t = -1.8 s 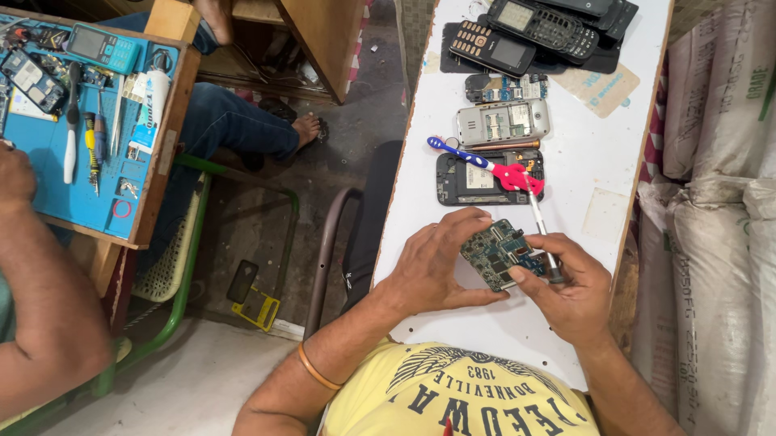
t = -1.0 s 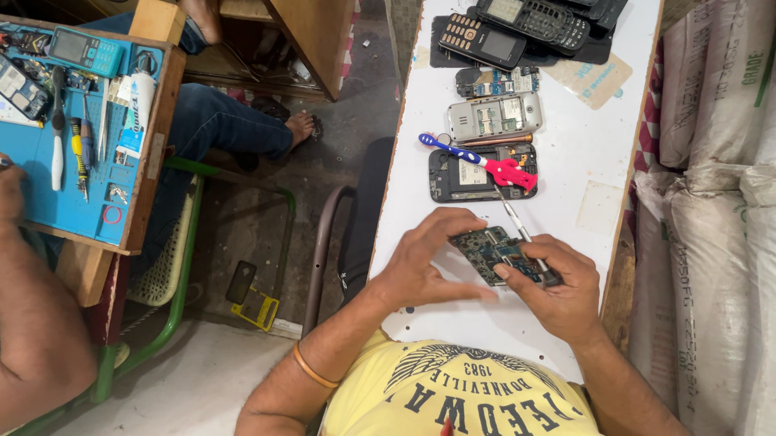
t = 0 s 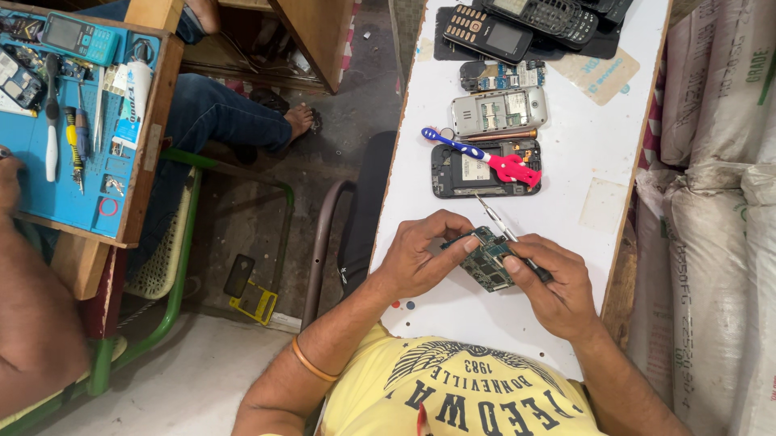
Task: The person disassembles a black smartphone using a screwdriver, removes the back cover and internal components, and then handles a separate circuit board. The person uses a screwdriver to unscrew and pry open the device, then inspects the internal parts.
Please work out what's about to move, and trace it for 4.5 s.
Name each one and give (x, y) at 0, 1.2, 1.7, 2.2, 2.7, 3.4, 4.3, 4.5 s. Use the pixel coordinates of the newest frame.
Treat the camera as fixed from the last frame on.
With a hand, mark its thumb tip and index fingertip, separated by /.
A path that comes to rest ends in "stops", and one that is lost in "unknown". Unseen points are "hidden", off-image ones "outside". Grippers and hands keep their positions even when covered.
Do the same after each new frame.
green circuit board: (486, 258) (480, 256) (515, 233) (505, 245) (532, 230) (553, 226) (567, 239) (511, 212)
silver screwdriver with black grip: (512, 237) (511, 237) (551, 228) (535, 245) (568, 228) (585, 219) (601, 234) (541, 202)
left hand: (473, 244)/(471, 235) (473, 245)/(475, 234) (489, 271)/(478, 189) (492, 285)/(485, 190) (210, 158)/(128, 97) outside outside outside
right hand: (507, 264)/(500, 249) (495, 270)/(501, 253) (535, 246)/(539, 231) (517, 259)/(515, 246) (544, 245)/(546, 238) (562, 239)/(567, 232) (572, 242)/(582, 237) (522, 230)/(530, 219)

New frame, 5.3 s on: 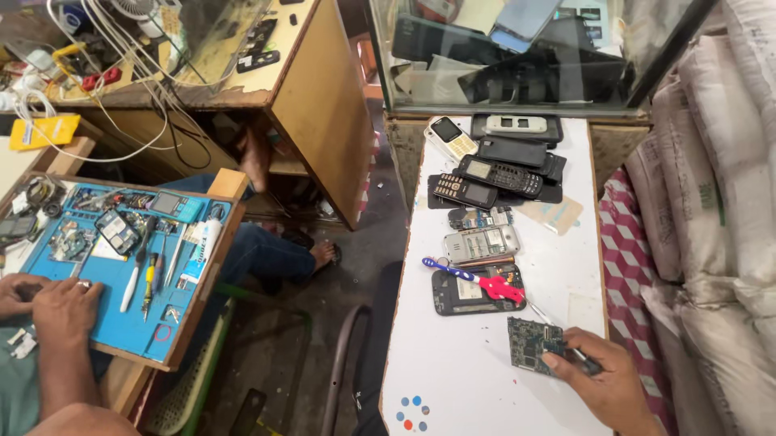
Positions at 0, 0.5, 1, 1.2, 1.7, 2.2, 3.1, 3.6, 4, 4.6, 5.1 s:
green circuit board: (536, 346) (536, 347) (523, 345) (481, 340) (520, 344) (527, 351) (625, 346) (632, 335) (638, 335) stops
silver screwdriver with black grip: (566, 343) (565, 342) (552, 341) (507, 339) (548, 338) (556, 343) hidden hidden hidden hidden hidden
left hand: (98, 275)/(103, 278) (109, 275)/(108, 264) (180, 265)/(152, 243) (419, 351)/(395, 298) (507, 391)/(507, 336) (522, 395)/(523, 346) (393, 359)/(367, 315) (339, 350)/(383, 330) (311, 362)/(379, 339) (376, 353)/(412, 340) (413, 349)/(437, 344)
right hand: (551, 361)/(558, 356) (550, 362)/(559, 357) (530, 358)/(538, 350) (492, 355)/(499, 347) (534, 358)/(543, 350) (542, 363)/(548, 360) (634, 357)/(638, 336) (644, 351)/(640, 336) stops

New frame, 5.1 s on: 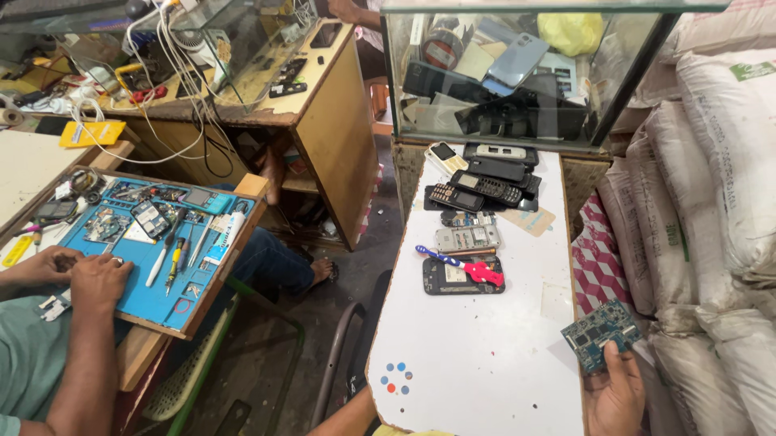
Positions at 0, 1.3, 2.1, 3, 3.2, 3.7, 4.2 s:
green circuit board: (601, 335) (605, 328) (457, 275) (448, 263) (445, 264) (443, 264) (437, 270)
silver screwdriver with black grip: hidden hidden (476, 255) (476, 231) (472, 237) (473, 235) (467, 244)
left hand: (408, 342)/(430, 343) (404, 329)/(414, 330) (444, 272)/(448, 264) (429, 263)/(429, 256) (428, 263)/(428, 256) (431, 267)/(423, 239) (428, 266)/(425, 240)
right hand: (613, 346)/(608, 334) (613, 335)/(605, 324) (470, 269)/(467, 264) (453, 293)/(465, 239) (451, 294)/(463, 240) (450, 292)/(460, 241) (447, 296)/(453, 247)

